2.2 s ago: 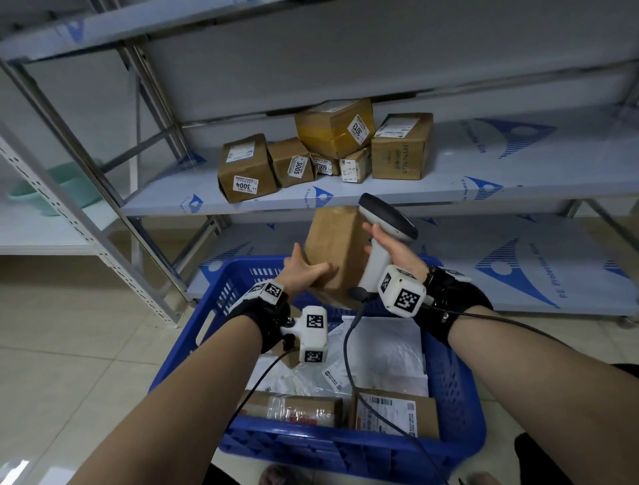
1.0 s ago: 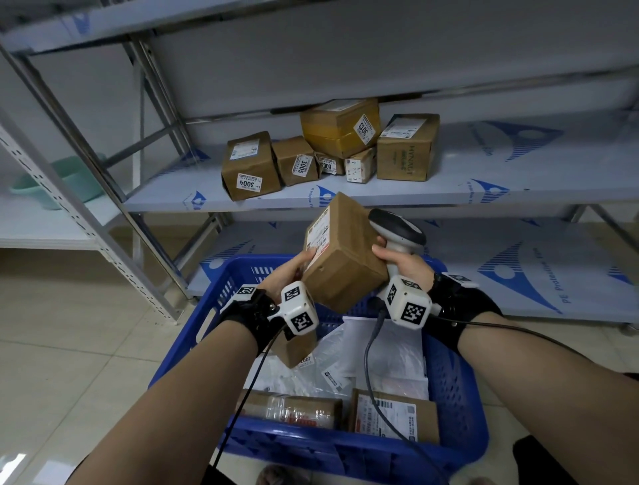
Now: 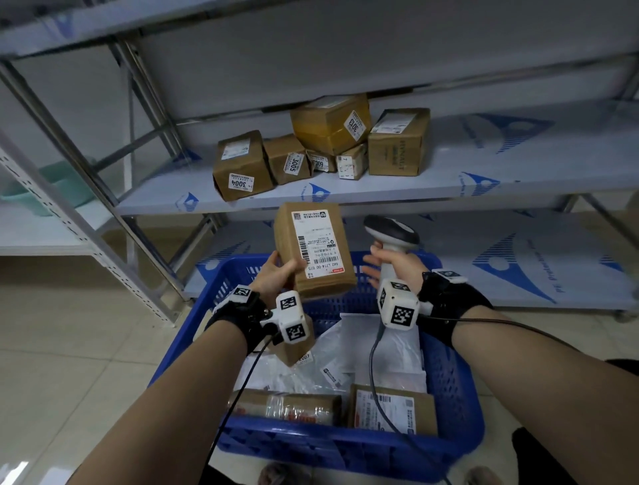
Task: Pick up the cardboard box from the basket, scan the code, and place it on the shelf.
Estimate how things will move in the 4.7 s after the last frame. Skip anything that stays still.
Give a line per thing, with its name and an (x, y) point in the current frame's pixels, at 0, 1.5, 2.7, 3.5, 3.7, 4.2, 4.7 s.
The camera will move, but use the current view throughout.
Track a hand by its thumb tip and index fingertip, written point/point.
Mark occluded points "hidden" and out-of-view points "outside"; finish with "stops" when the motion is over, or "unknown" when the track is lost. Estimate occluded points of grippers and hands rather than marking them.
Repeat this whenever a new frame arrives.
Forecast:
long brown cardboard box: (315, 249) (293, 239) (292, 238) (293, 239) (293, 239) (295, 239) (321, 277)
handheld barcode scanner: (390, 239) (351, 257) (353, 257) (353, 256) (352, 256) (354, 251) (375, 238)
left hand: (304, 263)/(292, 253) (291, 257)/(268, 244) (290, 255)/(268, 243) (292, 255)/(269, 243) (291, 255)/(269, 244) (292, 255)/(270, 245) (302, 271)/(296, 281)
right hand: (368, 249)/(370, 247) (340, 274)/(344, 280) (340, 275)/(345, 280) (340, 272)/(342, 278) (339, 271)/(342, 277) (340, 264)/(343, 275) (352, 236)/(367, 249)

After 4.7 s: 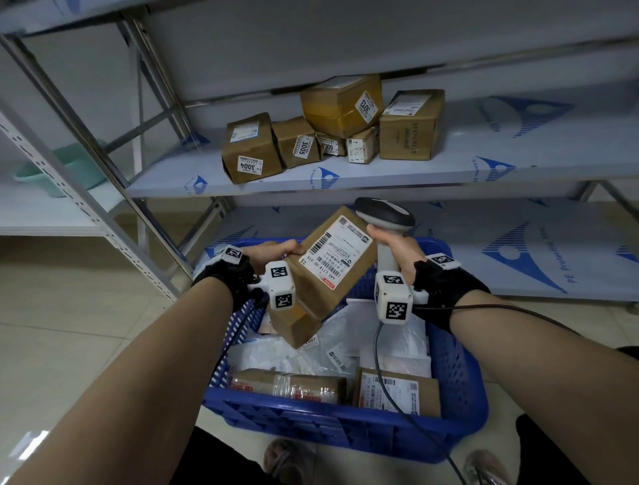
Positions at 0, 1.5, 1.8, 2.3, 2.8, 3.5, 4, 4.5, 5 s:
long brown cardboard box: (329, 260) (317, 234) (313, 232) (313, 232) (314, 231) (323, 221) (327, 238) (297, 235) (316, 241)
handheld barcode scanner: (384, 222) (366, 228) (366, 226) (364, 225) (364, 225) (394, 217) (404, 216) (406, 207) (387, 208)
left hand: (311, 253)/(305, 264) (306, 241)/(266, 216) (300, 237)/(260, 215) (306, 239)/(264, 214) (301, 238)/(263, 214) (309, 247)/(278, 183) (303, 220)/(293, 222) (258, 239)/(268, 241) (281, 248)/(284, 235)
right hand: (361, 220)/(376, 233) (351, 246)/(356, 254) (349, 245)/(358, 254) (348, 244)/(355, 253) (348, 242)/(351, 250) (372, 221)/(381, 234) (384, 215)/(393, 228) (385, 206)/(382, 208) (361, 211)/(356, 216)

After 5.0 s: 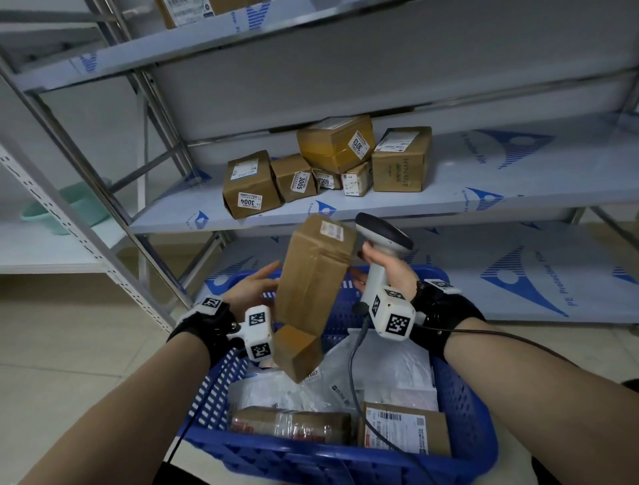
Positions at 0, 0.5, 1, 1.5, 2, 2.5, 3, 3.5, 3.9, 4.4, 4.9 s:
long brown cardboard box: (315, 274) (322, 284) (324, 289) (336, 285) (312, 276) (316, 274) (316, 269) (311, 191) (320, 130) outside outside
handheld barcode scanner: (382, 241) (370, 254) (363, 271) (382, 258) (357, 270) (351, 273) (358, 262) (401, 168) (424, 105) outside outside
left hand: (281, 282)/(283, 268) (336, 273)/(307, 258) (340, 285)/(290, 249) (328, 306)/(293, 250) (309, 298)/(281, 246) (313, 301)/(290, 247) (310, 295)/(288, 240) (292, 184)/(262, 198) (279, 101)/(281, 140) outside outside
right hand: (358, 245)/(353, 249) (348, 264)/(347, 259) (342, 280)/(340, 277) (357, 261)/(361, 266) (345, 287)/(348, 295) (341, 292)/(345, 300) (343, 279)/(346, 289) (369, 179)/(373, 190) (391, 118)/(396, 135) (429, 4)/(426, 31) outside/(437, 18)

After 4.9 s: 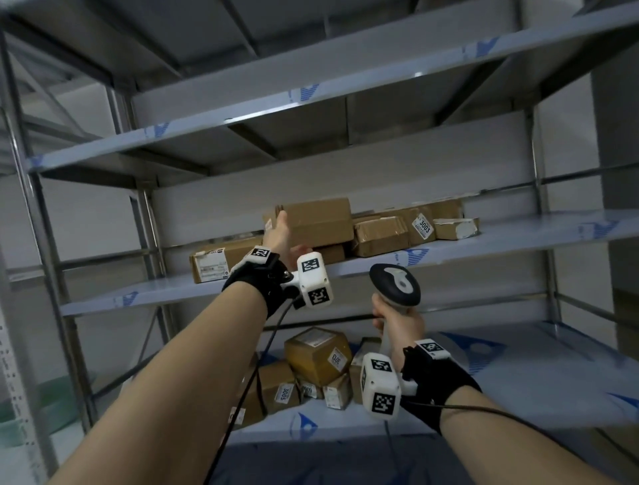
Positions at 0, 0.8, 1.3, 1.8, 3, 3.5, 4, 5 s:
long brown cardboard box: (312, 224) (311, 231) (305, 250) stops
handheld barcode scanner: (394, 290) (387, 299) (384, 310) (383, 437) outside outside outside outside
left hand: (286, 212)/(286, 224) (297, 252)/(298, 256) (289, 286)/(298, 285) (292, 443)/(293, 450) outside outside outside/(278, 481) outside
right hand: (373, 297)/(377, 304) (365, 305)/(373, 308) (362, 318)/(370, 325) (360, 440)/(365, 462) outside outside outside outside

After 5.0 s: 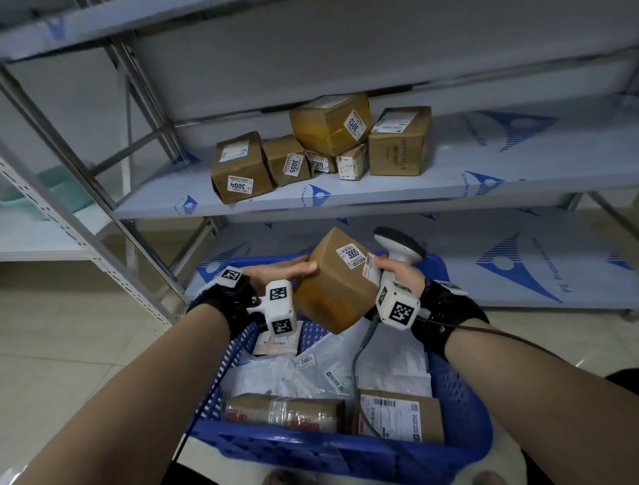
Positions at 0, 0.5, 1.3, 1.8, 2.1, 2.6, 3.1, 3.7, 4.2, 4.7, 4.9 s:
handheld barcode scanner: (398, 250) (397, 244) (356, 255) (356, 255) (356, 254) (380, 224) (422, 173) (433, 125) outside outside outside
small cardboard box with yellow tape: (335, 280) (337, 258) (309, 263) (307, 261) (307, 259) (309, 245) (349, 190) (370, 147) outside outside outside
left hand: (336, 259)/(326, 264) (324, 240)/(286, 254) (301, 262)/(263, 254) (301, 261)/(265, 255) (301, 258)/(265, 251) (294, 246)/(273, 240) (323, 181)/(311, 174) (369, 100)/(342, 154) outside outside outside
right hand: (373, 260)/(371, 268) (366, 263)/(372, 264) (345, 272)/(347, 283) (344, 275)/(348, 283) (344, 275)/(346, 282) (359, 232)/(360, 244) (390, 178)/(386, 187) (401, 130)/(407, 142) (442, 17)/(437, 35) outside outside

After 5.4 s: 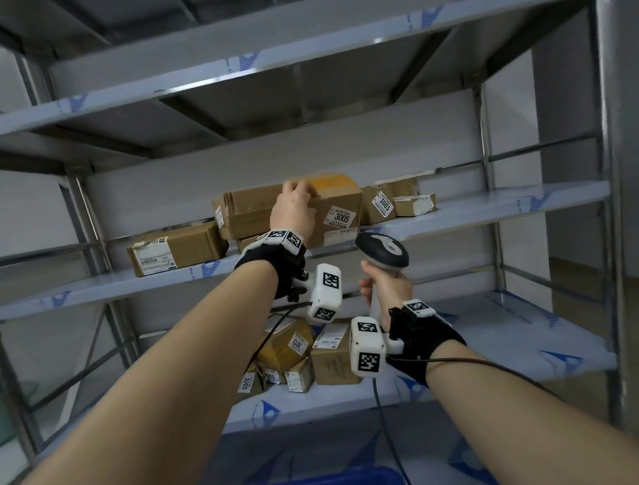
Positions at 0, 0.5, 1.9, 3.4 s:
handheld barcode scanner: (381, 256) (380, 259) (373, 270) (360, 297)
small cardboard box with yellow tape: (332, 210) (339, 215) (348, 207) (352, 212)
left hand: (312, 207)/(315, 194) (314, 224)/(321, 188) (320, 230)/(342, 210) (293, 283)/(311, 271)
right hand: (361, 263)/(366, 270) (359, 266)/(363, 271) (353, 277)/(358, 282) (340, 306)/(344, 314)

